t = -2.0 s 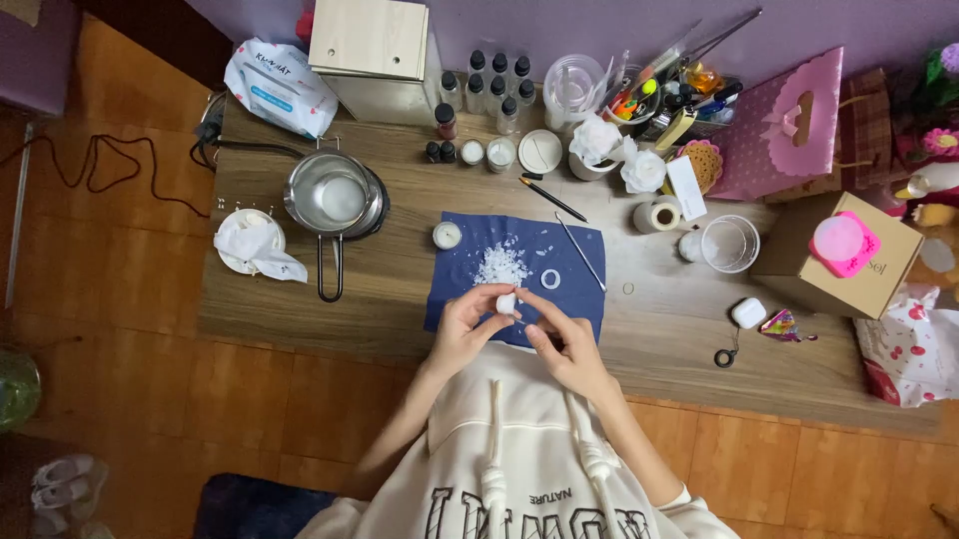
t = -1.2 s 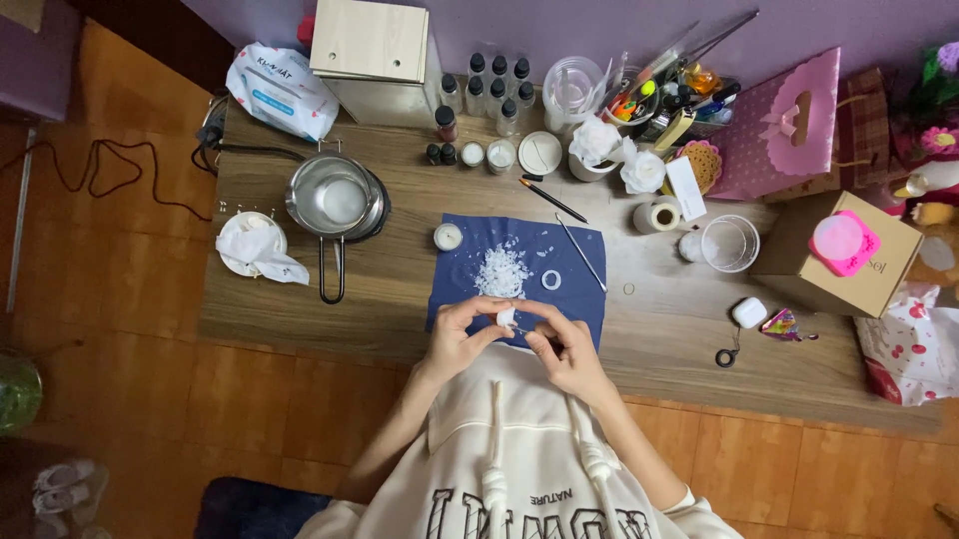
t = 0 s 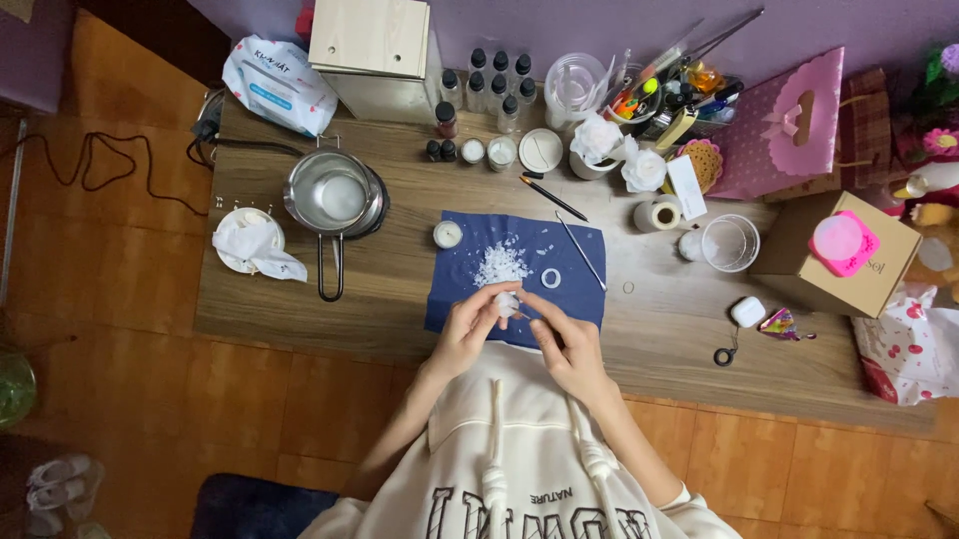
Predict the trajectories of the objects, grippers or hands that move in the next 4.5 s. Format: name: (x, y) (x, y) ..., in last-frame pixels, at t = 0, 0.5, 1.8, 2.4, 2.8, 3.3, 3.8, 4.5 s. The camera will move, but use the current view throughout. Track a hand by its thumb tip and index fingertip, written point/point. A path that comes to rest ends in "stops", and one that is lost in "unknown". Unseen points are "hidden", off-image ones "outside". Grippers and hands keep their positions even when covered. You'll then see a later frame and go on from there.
small white wax piece: (506, 304) (502, 310) (503, 308) (496, 308) (495, 314) (490, 319) (492, 314) (486, 302)
left hand: (498, 303)/(519, 287) (510, 317)/(524, 290) (496, 309)/(520, 295) (518, 327)/(511, 302) (517, 325)/(506, 307) (514, 321)/(503, 318) (516, 313)/(506, 317) (513, 309)/(500, 302)
right hand: (537, 318)/(520, 296) (535, 325)/(511, 311) (534, 323)/(514, 302) (530, 330)/(514, 311) (522, 330)/(518, 338) (522, 329)/(521, 335) (527, 320)/(525, 328) (543, 320)/(544, 328)

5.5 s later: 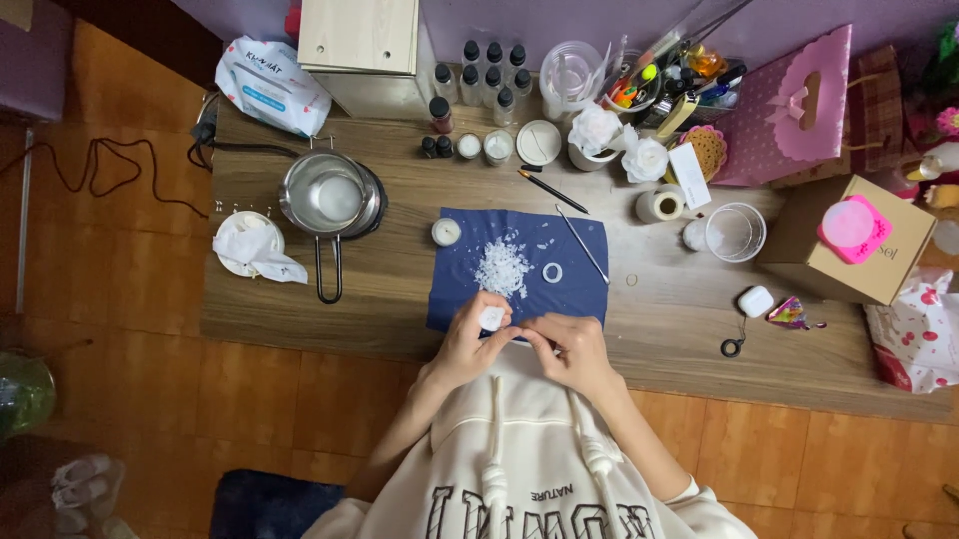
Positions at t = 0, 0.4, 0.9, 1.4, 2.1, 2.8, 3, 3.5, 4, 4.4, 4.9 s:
small white wax piece: (491, 317) (490, 315) (488, 315) (487, 317) (500, 313) (493, 293) (488, 292) (494, 305) (496, 308) (502, 306) (495, 301)
thin metal carving tool: hidden hidden (541, 323) (552, 325) (549, 308) (547, 305) (549, 304) (537, 323) (537, 321) (537, 320) hidden
left hand: (518, 326)/(507, 314) (516, 315)/(504, 311) (516, 308)/(501, 317) (511, 307)/(497, 326) (515, 323)/(514, 315) (504, 304)/(501, 287) (495, 301)/(482, 282) (496, 312)/(512, 287) (520, 324)/(520, 291) (506, 310)/(518, 278) (515, 312)/(506, 300)
right hand: (523, 327)/(521, 335) (524, 322)/(525, 327) (533, 315)/(528, 326) (538, 315)/(531, 325) (525, 310)/(530, 299) (530, 300)/(529, 299) (538, 298)/(530, 295) (521, 319)/(518, 328) (516, 328)/(515, 337) (524, 312)/(520, 323) (521, 317)/(518, 329)

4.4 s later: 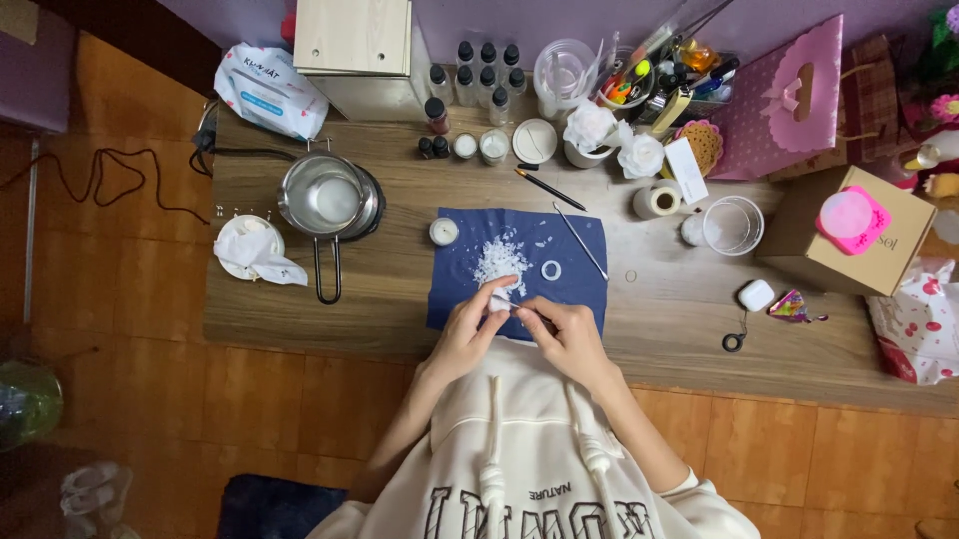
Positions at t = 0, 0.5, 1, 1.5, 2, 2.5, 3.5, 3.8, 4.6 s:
small white wax piece: (499, 301) (492, 297) (492, 296) (490, 296) (488, 300) (484, 301) (483, 309) (485, 309) (470, 301)
left hand: (502, 305)/(514, 273) (512, 308)/(504, 295) (511, 307)/(501, 295) (506, 302)/(501, 292) (503, 301)/(500, 296) (500, 296)/(498, 301) (507, 294)/(496, 321) (510, 295)/(492, 321) (496, 293)/(485, 311)
right hand: (521, 307)/(517, 319) (518, 311)/(516, 324) (515, 313)/(516, 324) (516, 314)/(513, 316) (515, 312)/(510, 313) (511, 307)/(508, 312) (518, 306)/(515, 311) (523, 304)/(521, 310) (526, 310)/(536, 311)

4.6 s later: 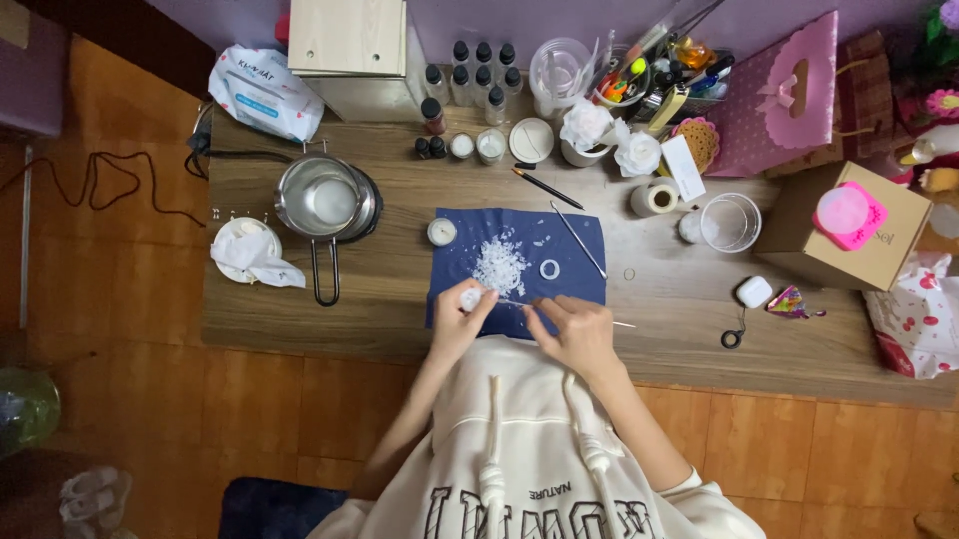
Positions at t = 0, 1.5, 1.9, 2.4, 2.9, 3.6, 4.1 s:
small white wax piece: (470, 299) (493, 310) (494, 306) (497, 311) (490, 316) (490, 310) (475, 296)
left hand: (497, 291)/(486, 310) (513, 298)/(507, 316) (512, 301)/(507, 308) (514, 306)/(510, 312) (513, 305)/(507, 316) (511, 295)/(517, 305) (501, 286)/(491, 299)
right hand: (527, 309)/(536, 310) (522, 310)/(524, 322) (522, 313)/(527, 330) (523, 316)/(524, 325) (521, 315)/(523, 321) (529, 309)/(531, 312) (541, 306)/(548, 305)

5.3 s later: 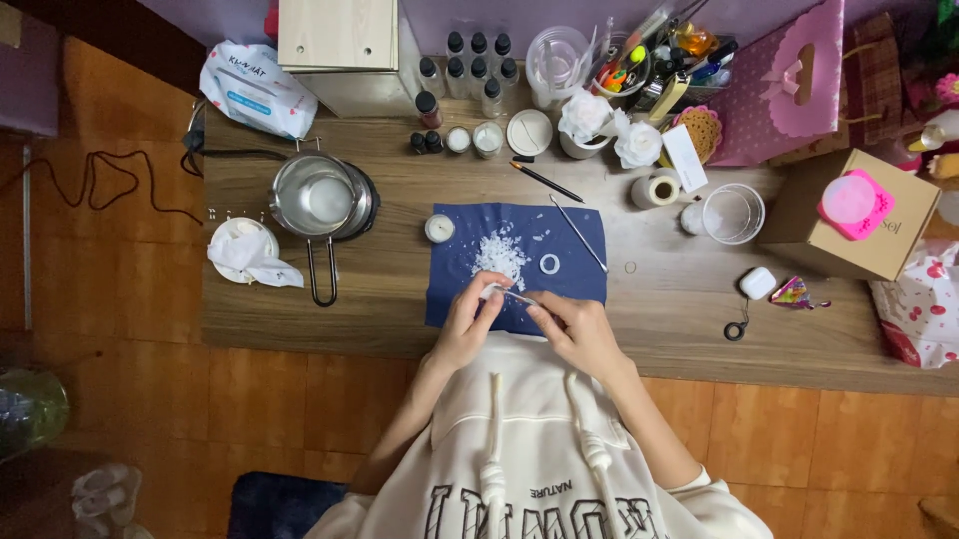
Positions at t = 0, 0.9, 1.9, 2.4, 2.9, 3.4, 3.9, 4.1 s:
left hand: (497, 290)/(511, 278) (496, 293)/(499, 304) (494, 291)/(497, 291) (499, 298)/(500, 302) stops

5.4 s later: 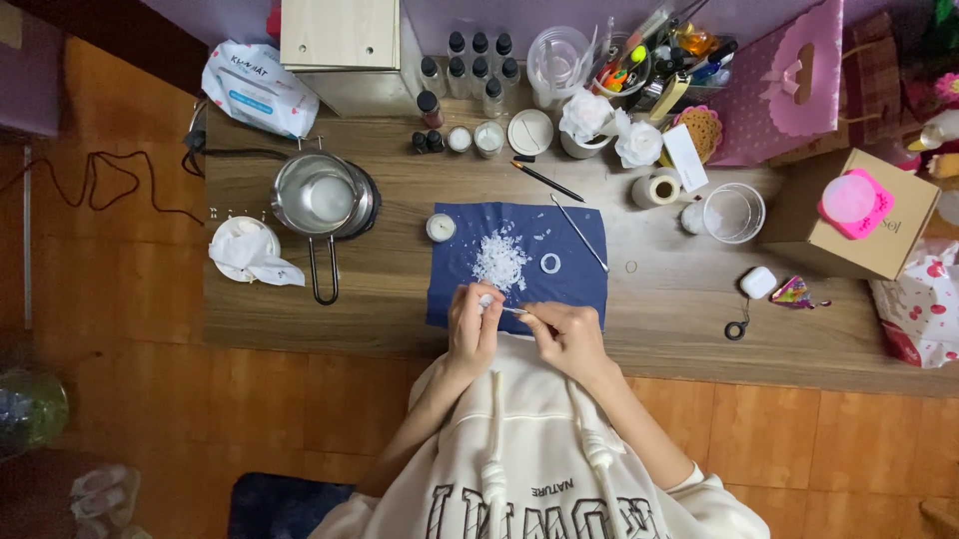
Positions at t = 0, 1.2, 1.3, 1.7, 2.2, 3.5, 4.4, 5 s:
left hand: (494, 298)/(501, 304) (497, 292)/(499, 298) (498, 290)/(500, 296) (506, 299)/(510, 291) (493, 294)/(500, 270) (507, 299)/(500, 299) stops
right hand: (523, 311)/(518, 313) (526, 307)/(524, 315) (527, 307)/(526, 312) (522, 308)/(526, 329) (526, 305)/(531, 325) (526, 310)/(535, 330) stops

